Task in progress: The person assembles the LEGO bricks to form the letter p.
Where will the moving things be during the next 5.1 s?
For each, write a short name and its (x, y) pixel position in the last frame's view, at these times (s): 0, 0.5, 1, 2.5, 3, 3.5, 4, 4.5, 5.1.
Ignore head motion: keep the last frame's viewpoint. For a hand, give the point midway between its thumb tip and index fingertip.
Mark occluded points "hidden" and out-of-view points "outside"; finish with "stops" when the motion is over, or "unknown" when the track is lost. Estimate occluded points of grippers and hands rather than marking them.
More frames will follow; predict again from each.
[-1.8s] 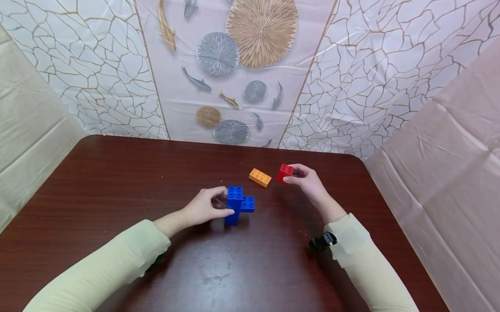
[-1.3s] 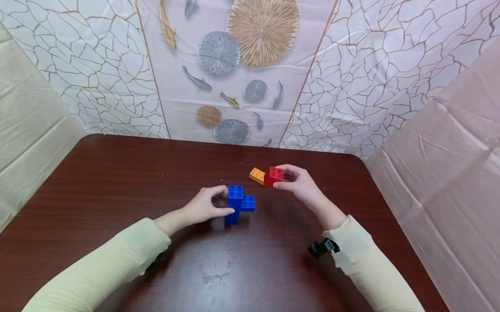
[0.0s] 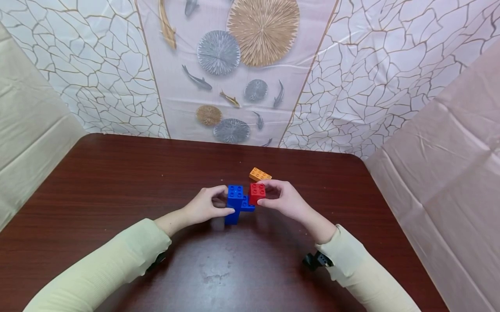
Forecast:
right hand: (261, 192) (261, 195) (258, 195) (272, 185) (273, 173) (266, 173) (264, 176) (266, 175) (271, 169)

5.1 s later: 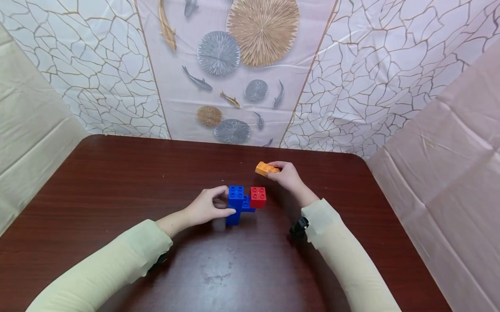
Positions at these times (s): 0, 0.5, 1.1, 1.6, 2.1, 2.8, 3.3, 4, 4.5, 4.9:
flat orange LEGO brick: (267, 170) (268, 169) (264, 169) (257, 172) (248, 180) (244, 188) stops
right hand: (272, 169) (272, 168) (268, 169) (260, 172) (251, 179) (247, 187) (244, 185) (242, 188) (251, 187) (251, 188)

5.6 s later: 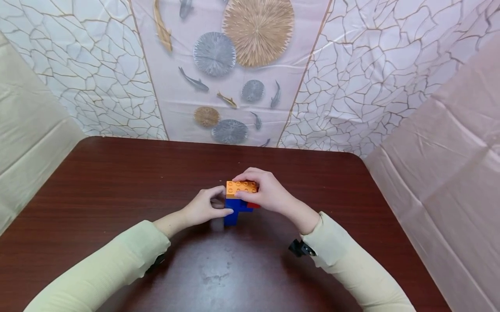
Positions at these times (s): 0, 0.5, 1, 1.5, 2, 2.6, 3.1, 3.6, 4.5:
red square LEGO brick: (253, 205) (253, 205) (253, 205) (253, 205) (256, 201) (256, 187) (258, 174) (255, 172) (251, 180)
flat orange LEGO brick: (241, 189) (242, 189) (242, 190) (242, 189) (243, 190) (244, 171) (247, 160) (244, 161) (240, 170)
blue LEGO brick stack: (234, 206) (234, 206) (234, 207) (234, 207) (235, 209) (235, 200) (237, 191) (237, 190) (235, 196)
right hand: (239, 188) (243, 187) (249, 188) (249, 188) (253, 190) (255, 170) (260, 158) (259, 160) (256, 171)

